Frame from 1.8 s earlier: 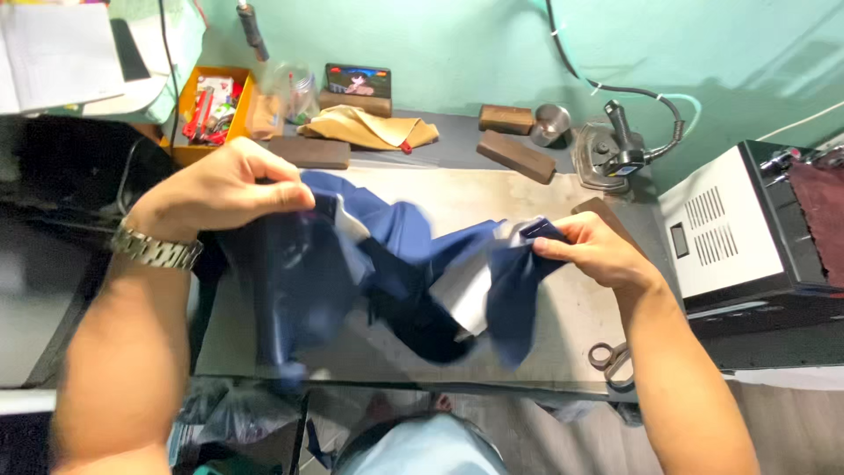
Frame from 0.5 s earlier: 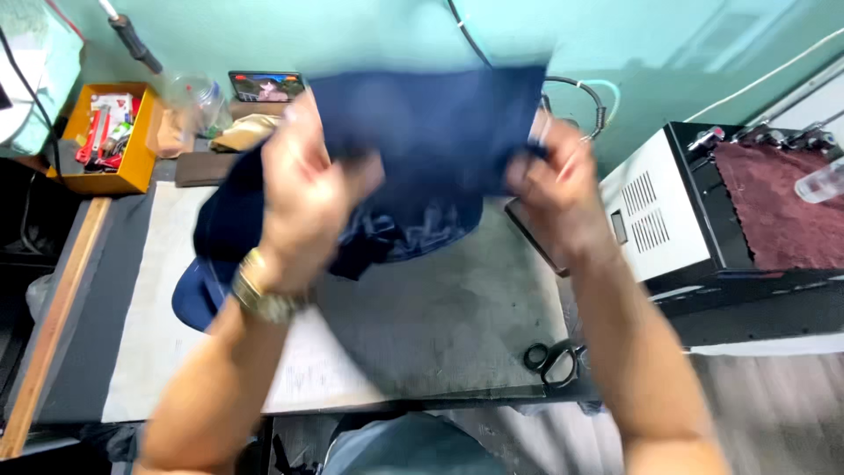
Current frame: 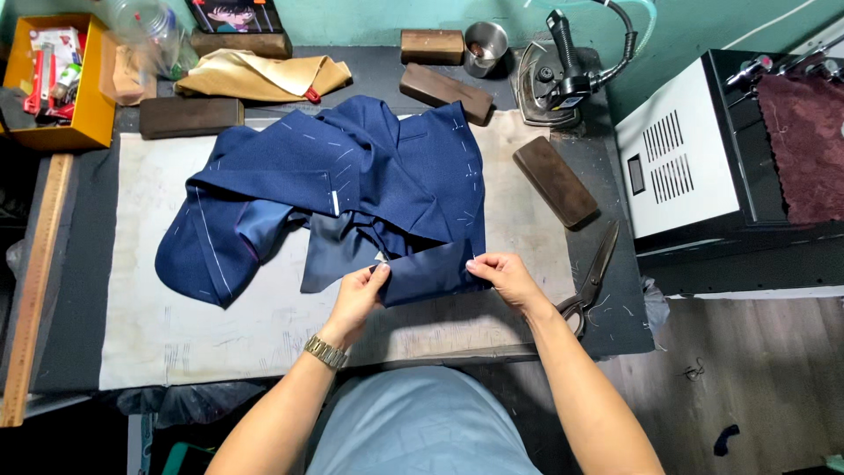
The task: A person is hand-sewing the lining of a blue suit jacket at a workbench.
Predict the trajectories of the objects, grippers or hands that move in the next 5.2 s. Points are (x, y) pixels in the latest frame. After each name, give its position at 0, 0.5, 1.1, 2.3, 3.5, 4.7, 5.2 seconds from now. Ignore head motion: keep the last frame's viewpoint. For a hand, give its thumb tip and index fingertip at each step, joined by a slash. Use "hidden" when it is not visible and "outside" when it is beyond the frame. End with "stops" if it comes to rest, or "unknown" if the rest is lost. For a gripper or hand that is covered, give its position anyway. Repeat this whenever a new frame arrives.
blue suit jacket: (356, 198) (461, 120) (461, 120) (461, 120) (461, 120) (351, 198) (341, 219)
left hand: (386, 265)/(391, 272) (544, 191)/(550, 181) outside unknown

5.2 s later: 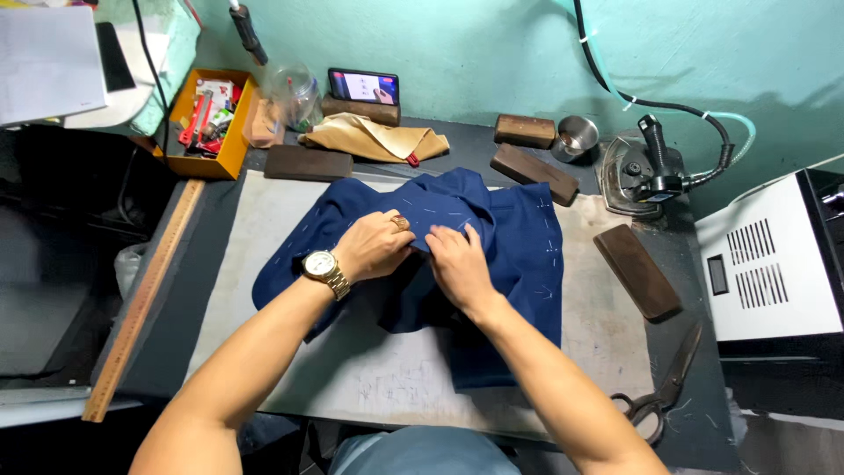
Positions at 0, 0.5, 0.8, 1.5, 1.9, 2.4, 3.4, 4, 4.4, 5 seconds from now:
blue suit jacket: (429, 270) (445, 251) (426, 278) (483, 149) (444, 300) (442, 285) (433, 305) (445, 306) (448, 296) (444, 286)
left hand: (402, 247)/(399, 238) (366, 228)/(342, 234) (369, 264)/(359, 271) outside (319, 308)/(305, 326) (350, 242)/(355, 229) (386, 299)/(373, 326) (404, 295)/(402, 303) (421, 290)/(406, 302) (421, 263)/(412, 272)
right hand: (422, 257)/(436, 227) (493, 162)/(489, 170) (527, 270)/(528, 270) (530, 241)/(544, 264) (446, 261)/(445, 260) (391, 285)/(386, 282) (431, 314)/(428, 304) (439, 284)/(442, 272) (443, 280)/(438, 270) (428, 290)/(437, 273)

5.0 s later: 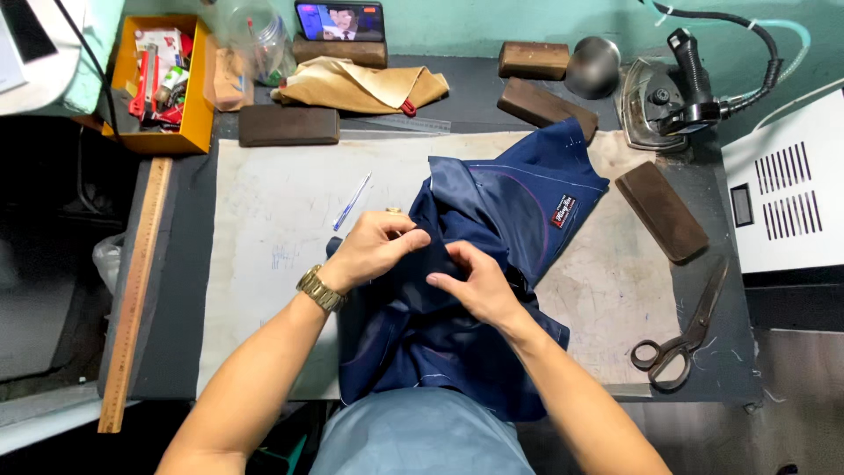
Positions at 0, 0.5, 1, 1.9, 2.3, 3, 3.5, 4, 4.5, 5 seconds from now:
sewing needle with white thread: hidden hidden hidden hidden (426, 216) hidden hidden hidden hidden (431, 236)
left hand: (429, 245)/(420, 256) (429, 259)/(428, 252) (426, 240)/(431, 234) (429, 241)/(435, 231) (413, 218)/(428, 204) (437, 217)/(432, 222) (426, 219)/(428, 227) (427, 215)/(424, 226) (426, 240)/(435, 238) (431, 237)/(432, 239)
right hand: (438, 268)/(446, 249) (433, 273)/(443, 234) (434, 252)/(441, 221) (431, 243)/(438, 218) (446, 226)/(452, 213) (448, 226)/(456, 208) (445, 228)/(448, 217) (450, 231)/(454, 207) (445, 249)/(441, 234) (442, 240)/(444, 227)

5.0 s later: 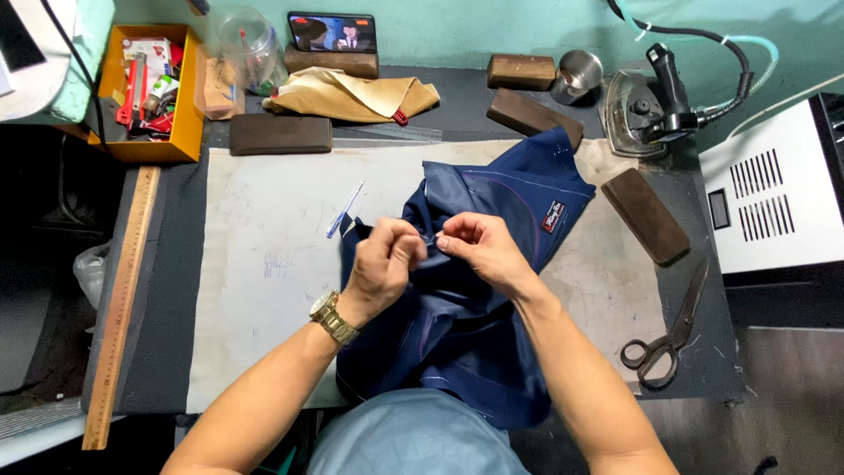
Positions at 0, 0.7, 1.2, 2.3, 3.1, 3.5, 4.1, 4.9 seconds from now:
sewing needle with white thread: (429, 243) (409, 250) (438, 242) (438, 246) (427, 248) (421, 248) (426, 244) (432, 239)
left hand: (428, 245)/(430, 246) (389, 227)/(392, 229) (425, 246)/(420, 252) (421, 234)/(427, 243) (429, 250)/(445, 254) (399, 227)/(403, 230) (430, 252)/(433, 256) (419, 246)/(424, 242)

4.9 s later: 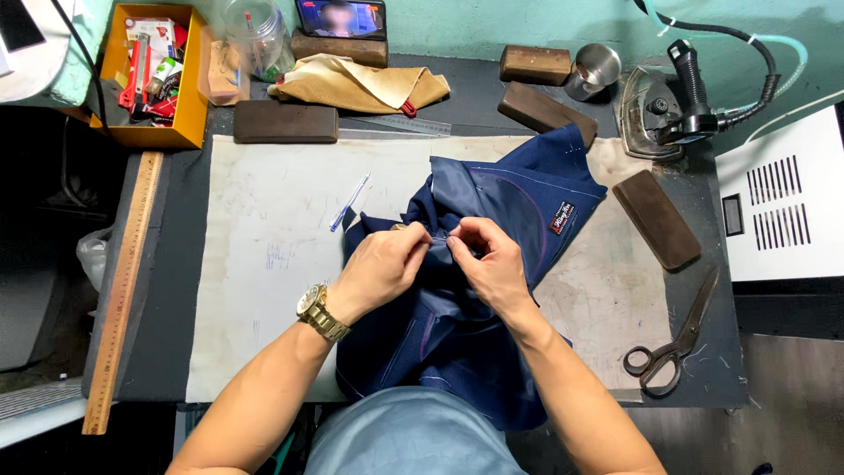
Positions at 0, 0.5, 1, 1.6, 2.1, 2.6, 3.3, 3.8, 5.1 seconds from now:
sewing needle with white thread: (438, 237) (439, 238) (441, 239) hidden hidden (420, 244) (418, 234) hidden (432, 241)
left hand: (424, 244)/(430, 240) (433, 247)/(425, 250) (426, 230)/(425, 238) (430, 248)/(444, 243) (435, 251)/(445, 256) (397, 221)/(405, 223) (403, 221)/(409, 221) (426, 240)/(429, 241) (414, 235)/(417, 242)
right hand: (449, 241)/(452, 230) (445, 247)/(445, 240) (452, 244)/(457, 218) (450, 259)/(451, 233) (439, 248)/(448, 233) (449, 248)/(437, 241) (433, 239)/(433, 233) (434, 251)/(432, 236) (443, 243)/(456, 218)

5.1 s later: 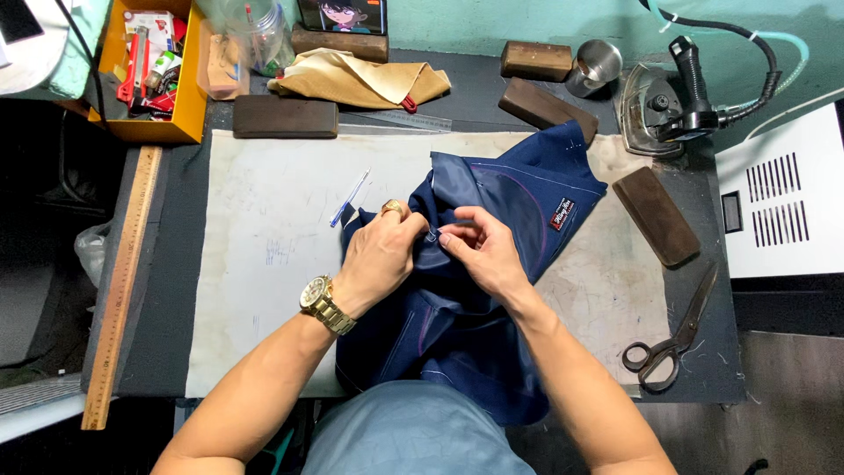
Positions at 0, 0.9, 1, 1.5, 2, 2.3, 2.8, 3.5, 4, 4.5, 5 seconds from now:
large dark tailor's scissors: (678, 342) (678, 342) (678, 342) (678, 342) (678, 342) (678, 342) (695, 333) (527, 324) (528, 325) (528, 328) (576, 304)
sewing needle with white thread: (433, 236) (428, 241) (428, 242) (425, 246) (438, 246) (481, 258) (467, 260) (440, 276) (440, 282) stops
left hand: (415, 230)/(417, 237) (427, 247)/(435, 245) (427, 243)/(438, 247) (414, 239)/(413, 244) (422, 244)/(423, 246) (472, 263)/(473, 266) (444, 262)/(445, 264) (420, 261)/(423, 263) (421, 268)/(424, 270) (422, 273)/(426, 274) (416, 266)/(421, 265)
right hand: (444, 238)/(456, 214) (438, 254)/(445, 233) (439, 250)/(448, 231) (434, 248)/(445, 234) (454, 244)/(464, 233) (517, 268)/(531, 257) (692, 296)/(699, 308) (477, 307)/(494, 319) (478, 309)/(497, 327) (481, 305)/(497, 325) (547, 259)/(546, 287)

